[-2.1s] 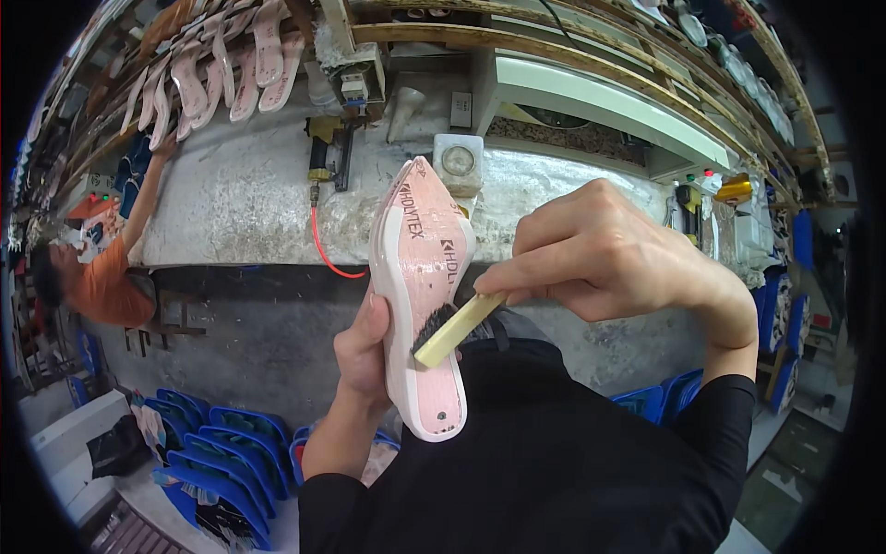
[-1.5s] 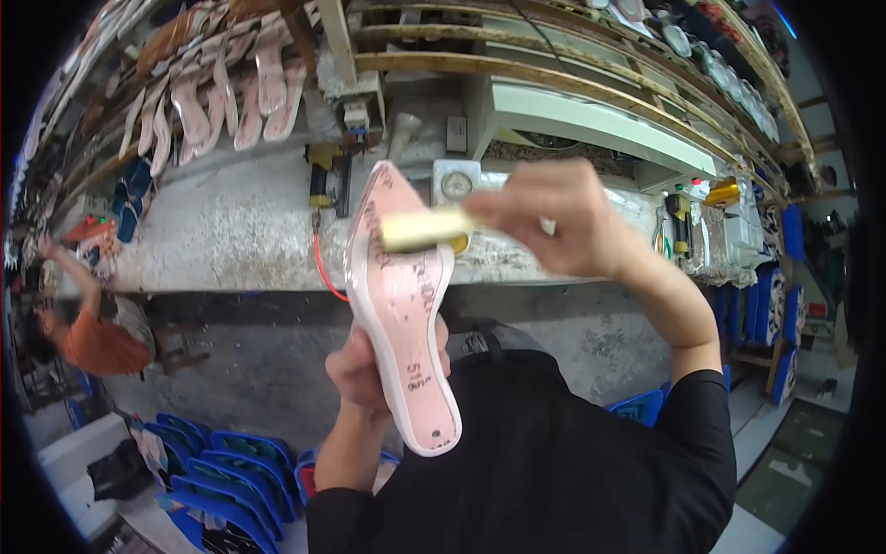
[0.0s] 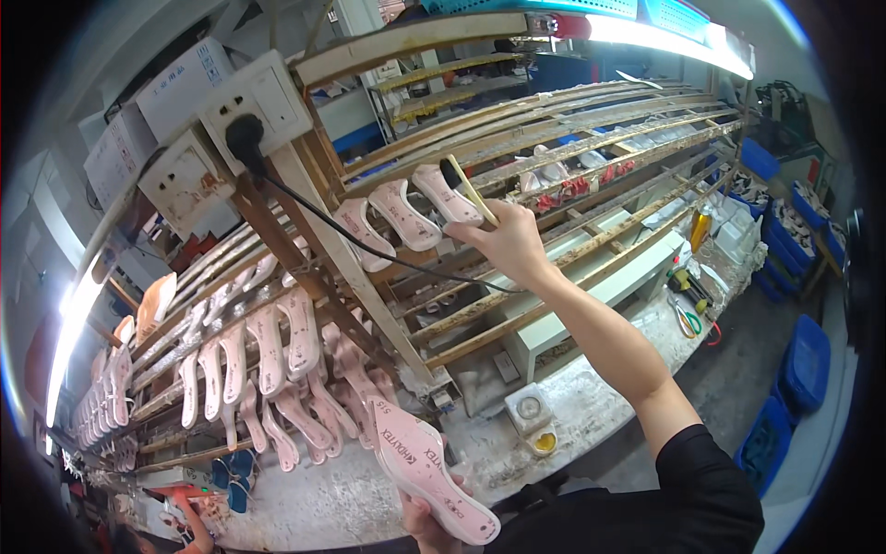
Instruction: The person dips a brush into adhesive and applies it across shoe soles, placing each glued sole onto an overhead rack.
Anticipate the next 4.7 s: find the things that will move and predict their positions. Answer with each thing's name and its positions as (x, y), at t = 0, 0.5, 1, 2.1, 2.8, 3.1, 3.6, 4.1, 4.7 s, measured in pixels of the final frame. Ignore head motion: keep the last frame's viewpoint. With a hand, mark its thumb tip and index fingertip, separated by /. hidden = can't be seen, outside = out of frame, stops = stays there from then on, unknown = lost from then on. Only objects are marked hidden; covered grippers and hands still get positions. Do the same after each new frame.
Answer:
yellow-handled glue brush: (467, 190) (556, 421) (563, 447) (571, 464) (575, 413) (591, 474) (584, 464) (505, 442) (487, 470)
stack of pink shoe soles: (429, 474) (427, 494) (488, 525) (550, 483) (552, 508) (541, 507) (529, 500) (501, 499) (475, 492)
pink shoe sole: (431, 471) (430, 492) (490, 523) (557, 481) (556, 505) (544, 505) (532, 498) (514, 493) (483, 489)
left hand: (414, 498)/(419, 444) (414, 513)/(422, 480) (485, 542)/(477, 515) (565, 526)/(535, 471) outside/(536, 500) outside/(534, 498) (543, 532)/(509, 486) (525, 544)/(488, 482) (476, 528)/(468, 467)
right hand: (454, 227)/(470, 214) (574, 421)/(573, 420) (576, 451)/(575, 449) (598, 447)/(587, 441) (606, 407)/(594, 404) (617, 451)/(607, 451) (613, 441)/(602, 442) (544, 429)/(530, 428) (525, 460)/(507, 456)

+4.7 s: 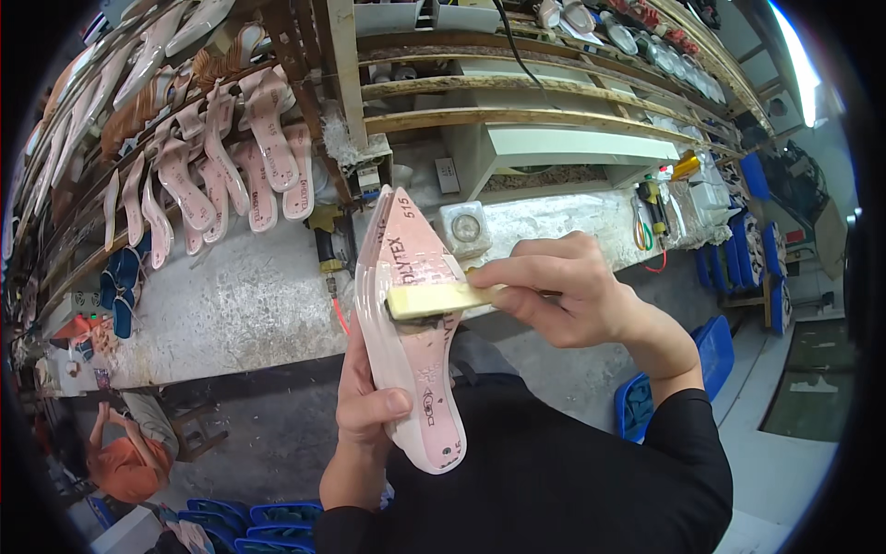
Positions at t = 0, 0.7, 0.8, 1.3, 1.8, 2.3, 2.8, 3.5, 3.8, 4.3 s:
yellow-handled glue brush: (440, 299) (419, 323) (419, 334) (429, 415) (401, 290) (399, 359) (520, 325) (672, 84) outside (638, 141)
stack of pink shoe soles: (407, 332) (382, 341) (381, 341) (383, 330) (380, 332) (383, 331) (420, 299) (448, 118) (408, 253) (443, 256)
pink shoe sole: (419, 330) (388, 341) (385, 341) (386, 330) (381, 334) (383, 330) (438, 294) outside outside outside
pink shoe sole: hidden hidden hidden hidden hidden hidden hidden (454, 116) (414, 249) (451, 254)
left hand: (407, 401)/(396, 287) (371, 392)/(370, 295) (361, 383)/(371, 297) (335, 337)/(369, 283) (346, 381)/(382, 304) (344, 360)/(373, 296) (380, 351)/(419, 261) (457, 177)/(361, 78) (381, 295)/(365, 202) (466, 320)/(409, 218)
right hand: (504, 296)/(481, 282) (487, 303)/(457, 290) (485, 309)/(455, 297) (484, 386)/(456, 378) (470, 270)/(445, 258) (465, 336)/(440, 325) (584, 308)/(567, 292) (631, 97)/(628, 76) outside (669, 183)/(661, 151)

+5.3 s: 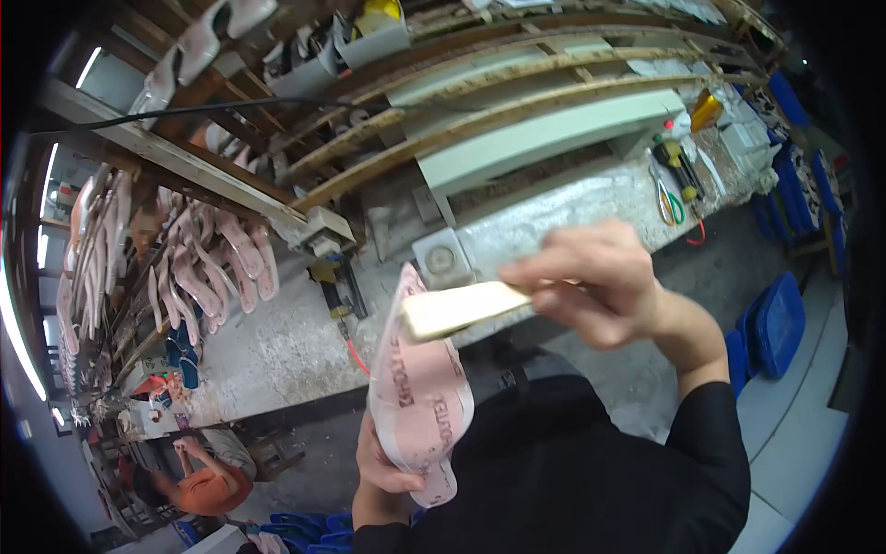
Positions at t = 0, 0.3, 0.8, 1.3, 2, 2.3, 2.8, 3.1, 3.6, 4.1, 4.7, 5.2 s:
yellow-handled glue brush: (464, 307) (492, 397) (457, 342) (484, 383) (454, 378) (455, 411) (425, 283) (398, 412) (301, 339) (309, 323) (428, 323) outside
stack of pink shoe soles: (417, 388) (414, 372) (440, 369) (432, 374) (432, 383) (438, 377) (411, 376) (374, 365) (339, 333) (305, 339) (269, 261) (295, 313)
pink shoe sole: (422, 385) (418, 369) (448, 368) (438, 373) (433, 384) (439, 378) (407, 380) (369, 365) (334, 333) (297, 337) (262, 242) outside
left hand: (418, 483)/(400, 372) (424, 457)/(411, 342) (452, 443)/(427, 336) (445, 441)/(416, 333) (395, 401)/(413, 333) (390, 369)/(416, 332) (363, 389)/(394, 331) (329, 413)/(363, 338) (337, 408)/(334, 312) (276, 406)/(302, 308) (226, 300)/(245, 224) (275, 371)/(278, 278)
right hand: (532, 295)/(508, 279) (546, 354)/(523, 346) (523, 328)/(501, 319) (534, 353)/(508, 341) (506, 344)/(476, 339) (501, 371)/(473, 370) (480, 287)/(453, 261) (459, 373)/(427, 369) (365, 333)/(339, 314) (359, 288)/(347, 274) (383, 397)/(381, 282) outside

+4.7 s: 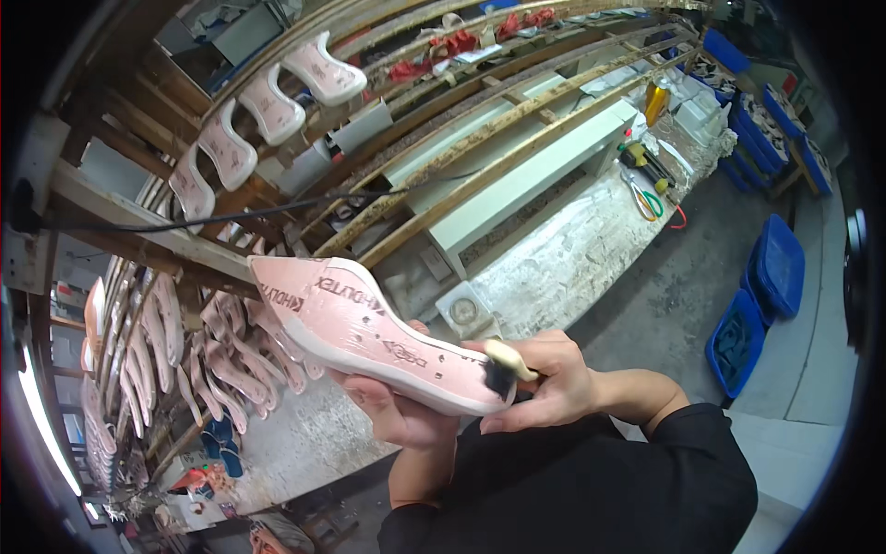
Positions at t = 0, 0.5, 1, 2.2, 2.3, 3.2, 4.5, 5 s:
yellow-handled glue brush: (507, 364) (418, 27) (458, 316) (500, 354) (514, 452) (516, 419) (512, 431) (546, 482)
stack of pink shoe soles: (367, 346) (385, 385) (413, 362) (486, 425) (480, 422) (480, 429) (486, 430) (471, 428)
pink shoe sole: (371, 332) (396, 26) (404, 51) hidden hidden hidden hidden hidden
pink shoe sole: hidden (388, 382) (416, 359) (489, 422) (484, 418) (482, 426) (491, 425) (474, 423)
left hand: (340, 385)/(330, 319) (379, 437)/(359, 360) (430, 416)/(393, 341) (509, 489)/(464, 404) (511, 495)/(468, 410) (513, 493)/(471, 421) (441, 433)/(467, 394) (428, 429)/(441, 388)
right hand: (484, 429)/(465, 344) (416, 60)/(425, 44) (499, 318)/(481, 361) (552, 345)/(538, 336) (562, 409)/(549, 411) (564, 398)/(549, 393) (543, 396)/(520, 399) (557, 439)/(544, 437)

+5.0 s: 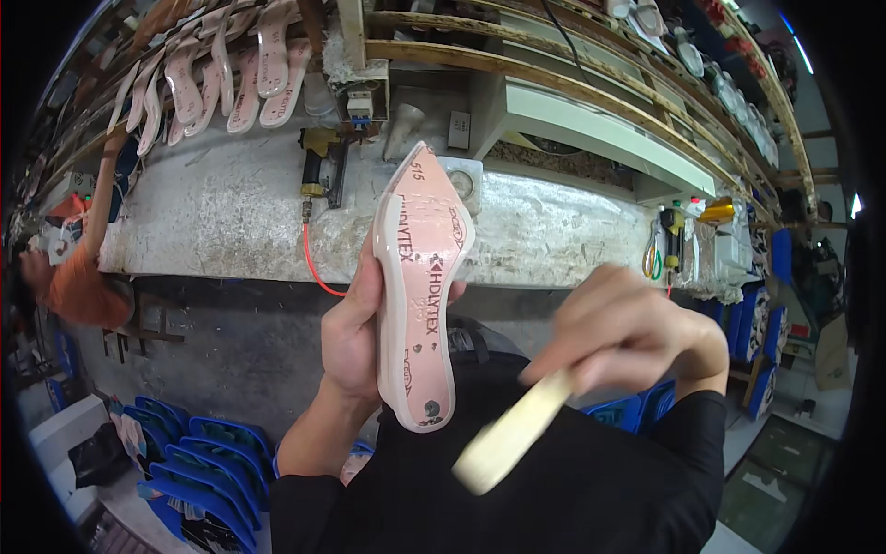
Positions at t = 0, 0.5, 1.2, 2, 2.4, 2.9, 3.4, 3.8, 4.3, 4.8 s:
yellow-handled glue brush: (512, 434) (420, 237) (399, 18) (262, 181) (217, 218) (480, 132) (469, 165) (452, 238) (404, 31) (469, 228)
stack of pink shoe soles: (414, 288) (380, 266) (300, 210) (247, 185) (298, 173) (339, 140) (352, 145) (360, 140) (256, 178) (278, 210)
pink shoe sole: (422, 285) (387, 265) (313, 211) (255, 186) (312, 178) (346, 147) (368, 155) (381, 132) (396, 12) (387, 14)
left hand: (362, 247)/(409, 212) (300, 265)/(374, 209) (220, 233)/(299, 162) (177, 242)/(251, 156) (238, 223)/(287, 146) (264, 168)/(330, 112) (316, 177)/(337, 118) (326, 121)/(332, 96) (214, 193)/(257, 153) (263, 250)/(280, 188)
right hand: (578, 375)/(543, 362) (512, 226)/(500, 196) (469, 40)/(456, 16) (365, 114)/(348, 100) (309, 222)/(289, 189) (521, 164)/(506, 144) (476, 203)/(491, 133) (380, 255)/(408, 210) (376, 45)/(405, 37) (493, 238)/(492, 237)

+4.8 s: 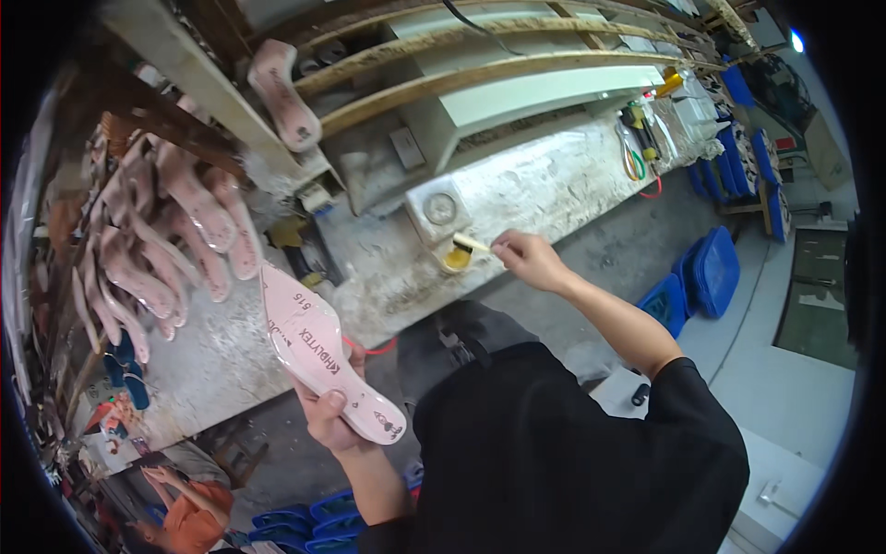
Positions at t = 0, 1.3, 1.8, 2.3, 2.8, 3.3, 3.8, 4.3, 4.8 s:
yellow-handled glue brush: (473, 248) (510, 307) (523, 375) (525, 295) (548, 366) (502, 334) (558, 356) (524, 384) (531, 434)
stack of pink shoe soles: (323, 356) (452, 344) (494, 365) (485, 400) (468, 393) (493, 378) (495, 385) (491, 395) (473, 383)
left hand: (338, 399)/(307, 333) (464, 365)/(438, 318) (524, 441)/(461, 340) (513, 475)/(452, 379) (504, 459)/(441, 363) (531, 439)/(446, 348) (519, 443)/(448, 341) (500, 455)/(441, 344) (416, 395)/(426, 336)
right hand: (499, 246)/(496, 243) (544, 300)/(533, 299) (573, 333)/(563, 338) (575, 292)/(563, 284) (590, 332)/(573, 330) (553, 312)/(535, 313) (591, 336)/(576, 339) (568, 343)/(549, 349) (568, 393)/(550, 400)

